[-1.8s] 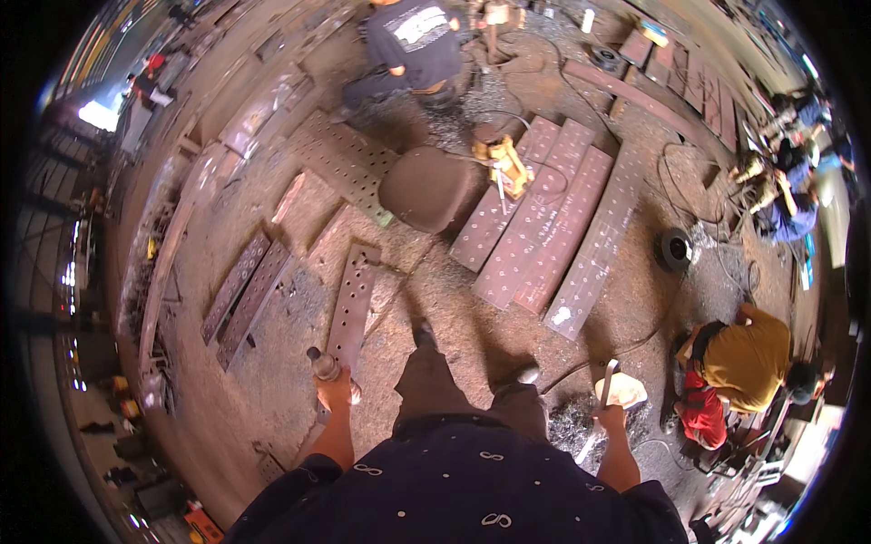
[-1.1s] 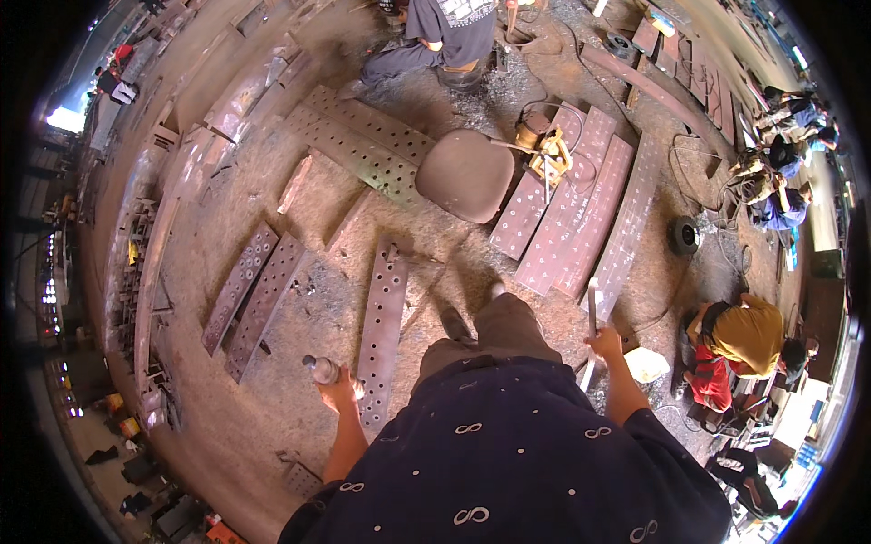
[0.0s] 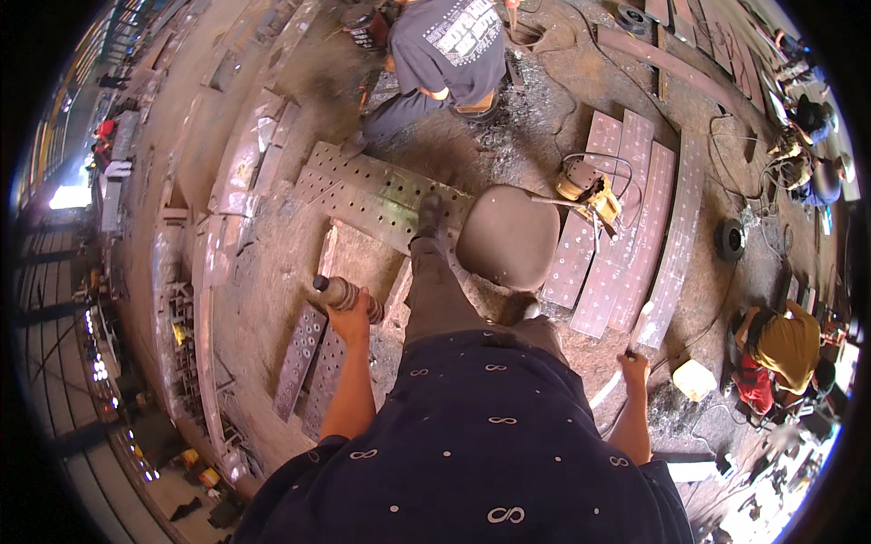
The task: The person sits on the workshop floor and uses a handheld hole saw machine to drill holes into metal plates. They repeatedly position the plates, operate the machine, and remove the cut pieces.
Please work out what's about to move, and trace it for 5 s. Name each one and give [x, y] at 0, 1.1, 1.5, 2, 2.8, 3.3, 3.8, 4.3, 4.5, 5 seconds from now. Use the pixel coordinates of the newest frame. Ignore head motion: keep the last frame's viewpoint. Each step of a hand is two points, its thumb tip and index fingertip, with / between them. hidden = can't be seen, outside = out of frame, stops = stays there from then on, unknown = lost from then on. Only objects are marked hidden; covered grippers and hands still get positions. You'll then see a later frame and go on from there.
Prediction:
plastic bottle with dark cap: [347, 298] [472, 108] [523, 121] [551, 138] [544, 136] [544, 116] [550, 106] [570, 110] [582, 109] [603, 118]
thin flat metal strip: [638, 330] [551, 427] [605, 379] [581, 298] [598, 267] stops
brown seat cushion: [509, 237] [509, 237] [509, 237] [509, 237] [494, 222] [481, 220] [478, 220] [498, 189] [497, 187] [495, 172]
left hand: [365, 290]/[335, 289] [487, 114]/[484, 90] [531, 126]/[527, 113] [554, 148]/[556, 131] [546, 148]/[548, 129] [546, 129]/[548, 111] [553, 120]/[555, 104] [571, 126]/[575, 111] [582, 125]/[587, 111] [603, 133]/[607, 124]
right hand: [618, 356]/[627, 353] [546, 422]/[547, 428] [610, 385]/[601, 384] [586, 302]/[576, 308] [517, 211]/[518, 207] [484, 187]/[482, 181] [468, 159]/[468, 157] [506, 184]/[514, 185] [508, 218]/[531, 221] [492, 180]/[504, 175]

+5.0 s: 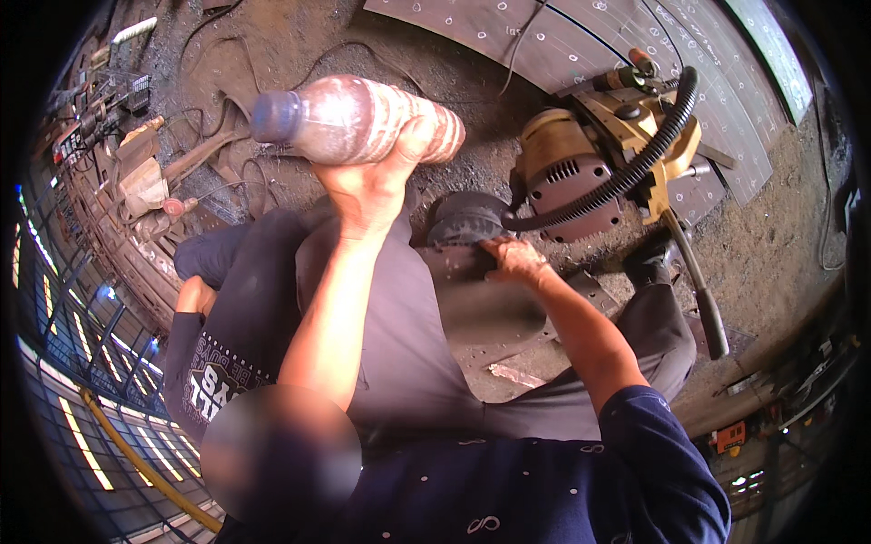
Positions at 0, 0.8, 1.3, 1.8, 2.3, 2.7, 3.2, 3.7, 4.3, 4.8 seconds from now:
plastic bottle with dark cap: [361, 121] [368, 8] [367, 43] [432, 123] [450, 236] [469, 441] [593, 409] [683, 317] [676, 277] [675, 293]
brown seat cushion: [483, 292] [511, 259] stops
left hand: [426, 124]/[387, 96] [422, 8]/outside [419, 41]/[373, 17] [498, 160]/[452, 72] [532, 182]/[500, 109] [355, 201]/[306, 69] [296, 90]/[286, 57] [422, 88]/[422, 84] [410, 50]/[408, 48] [476, 21]/outside
right hand: [492, 279]/[484, 239] [491, 241]/[481, 209] [500, 222]/[499, 201] [444, 269]/[551, 218] [444, 309]/[505, 291] [552, 464]/[626, 444] [648, 420]/[672, 420] [720, 372]/[730, 370] [703, 321]/[708, 323] [701, 336]/[712, 337]

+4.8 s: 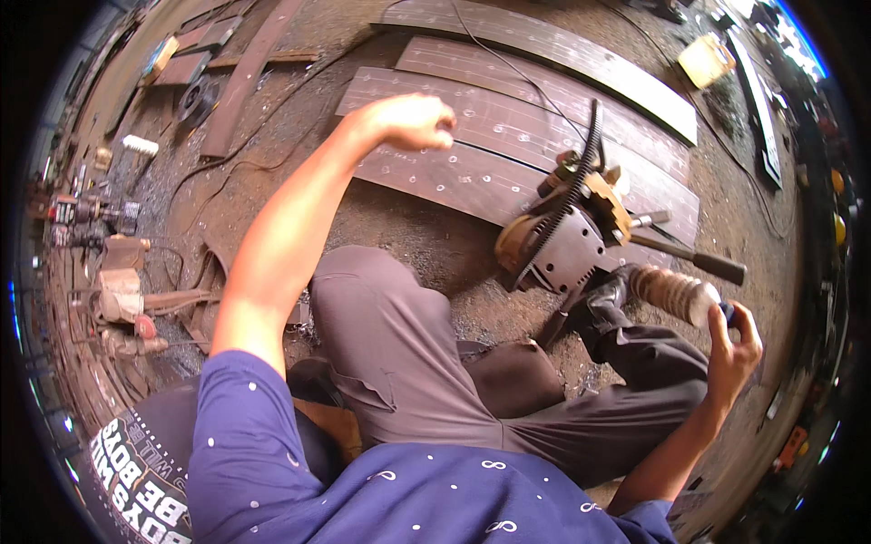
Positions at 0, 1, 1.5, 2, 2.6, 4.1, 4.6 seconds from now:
plastic bottle with dark cap: [676, 295] [545, 301] [487, 293] stops
yellow magnetic drill machine: [568, 231] [568, 231] [568, 231] [568, 231] [527, 214] [541, 214] [540, 209]
left hand: [446, 145]/[445, 127] [487, 182]/[476, 173] [523, 237]/[492, 194] [486, 329]/[469, 304] [505, 278]/[488, 263] [469, 264]/[469, 228] [465, 260]/[459, 208]
right hand: [719, 309]/[728, 305] [561, 318]/[570, 310] [697, 220]/[699, 179] [649, 198]/[659, 174] [557, 266]/[551, 264] [543, 291]/[536, 296] [559, 266]/[556, 279]

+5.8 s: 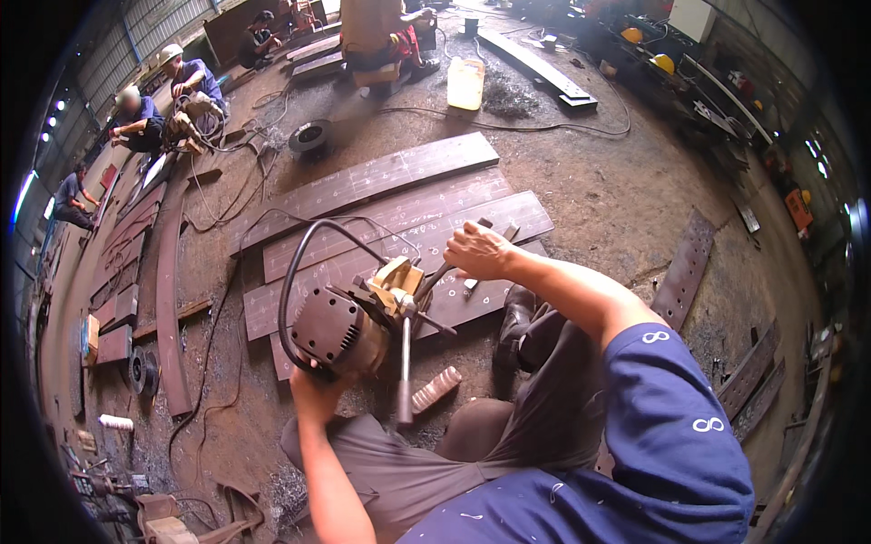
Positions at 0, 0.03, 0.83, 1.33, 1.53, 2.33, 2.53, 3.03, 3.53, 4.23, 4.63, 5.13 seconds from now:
yellow magnetic drill machine: [361, 320] [355, 316] [347, 305] [340, 319] [334, 312] [300, 318] [291, 327] [287, 310] [292, 314] [274, 310] [264, 311] [260, 310]
left hand: [353, 377]/[324, 348] [351, 374]/[323, 342] [338, 293]/[295, 248] [338, 304]/[280, 283] [308, 296]/[261, 261] [261, 309]/[216, 311] [254, 310]/[218, 310] [250, 296]/[224, 272] [248, 298]/[213, 300] [229, 294]/[192, 283] [213, 290]/[183, 274] [201, 292]/[173, 285]
right hand: [449, 275]/[451, 255] [453, 272]/[455, 253] [458, 298]/[464, 292] [427, 244]/[440, 244] [443, 268]/[449, 266] [400, 273]/[404, 271] [400, 291]/[402, 282] [397, 320]/[402, 310] [387, 276]/[389, 272] [380, 302]/[382, 301] [368, 327]/[369, 322] [355, 308]/[356, 306]

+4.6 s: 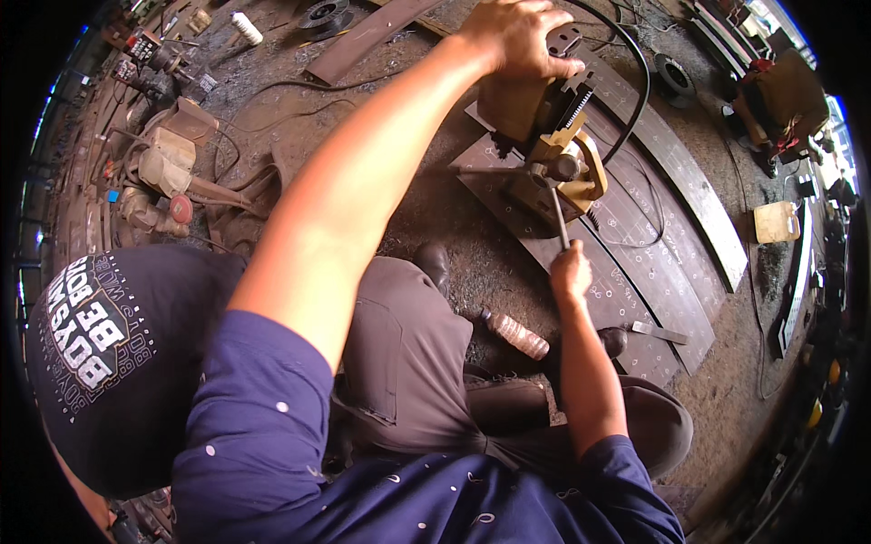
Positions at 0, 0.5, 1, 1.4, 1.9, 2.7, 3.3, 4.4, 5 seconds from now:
thin flat metal strip: [659, 333] [659, 333] [659, 333] [659, 333] [659, 333] [659, 333] [662, 329] [545, 127] [390, 179]
yellow magnetic drill machine: [547, 133] [544, 127] [536, 108] [540, 109] [543, 102] [529, 96] [527, 107] [531, 96] [536, 98]
left hand: [578, 69]/[561, 13] [558, 49]/[530, 3] [548, 27]/outside [490, 205]/[488, 192] [542, 211]/[538, 216] [527, 238]/[554, 223] [514, 261]/[545, 232] [552, 221]/[561, 217] [404, 226]/[414, 240]
right hand: [566, 253]/[571, 251] [582, 231]/[584, 230] [516, 228]/[529, 231] [539, 247]/[551, 242] [540, 247]/[551, 244] [538, 247]/[551, 239] [643, 307]/[638, 312] [520, 238]/[529, 227] [542, 244]/[558, 229]

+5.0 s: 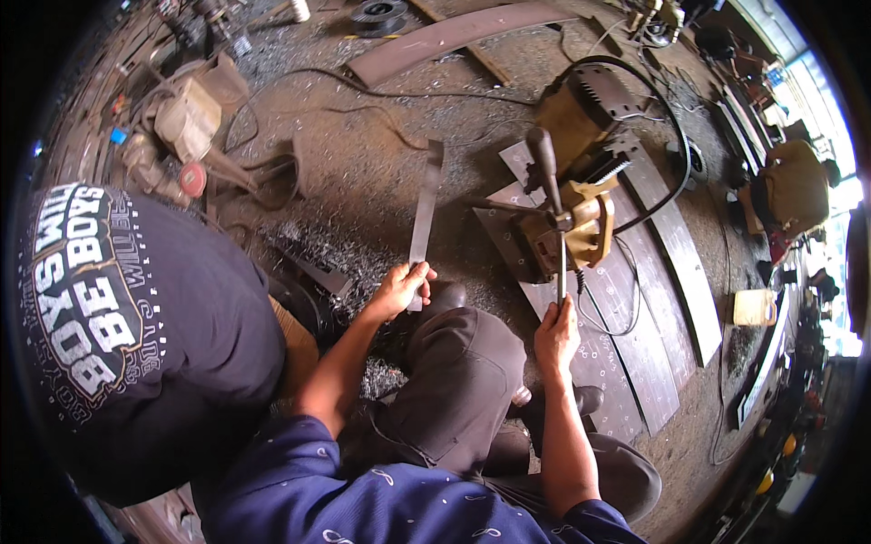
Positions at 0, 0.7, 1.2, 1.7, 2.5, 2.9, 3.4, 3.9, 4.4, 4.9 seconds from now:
thin flat metal strip: [426, 218] [443, 224] [468, 218] [493, 211] [498, 216] [497, 215] [495, 219] hidden hidden hidden
yellow magnetic drill machine: [578, 170] [584, 171] [581, 173] [594, 176] [599, 177] [598, 177] [595, 179] [580, 177] [571, 170] [567, 185]
left hand: [425, 265]/[430, 278] [437, 257]/[446, 268] [495, 225]/[498, 242] [498, 229]/[502, 249] [497, 238]/[497, 255] [498, 235]/[496, 253] [486, 245]/[485, 262] [463, 253]/[461, 249] [617, 277]/[603, 250] [503, 118]/[505, 127]
right hand: [552, 307]/[568, 295] [522, 287]/[532, 284] [520, 284]/[531, 282] [530, 285]/[541, 284] [531, 286]/[540, 284] [532, 286]/[540, 284] [530, 286]/[541, 284] [550, 306]/[561, 300] [580, 326]/[563, 325] [613, 341]/[625, 325]

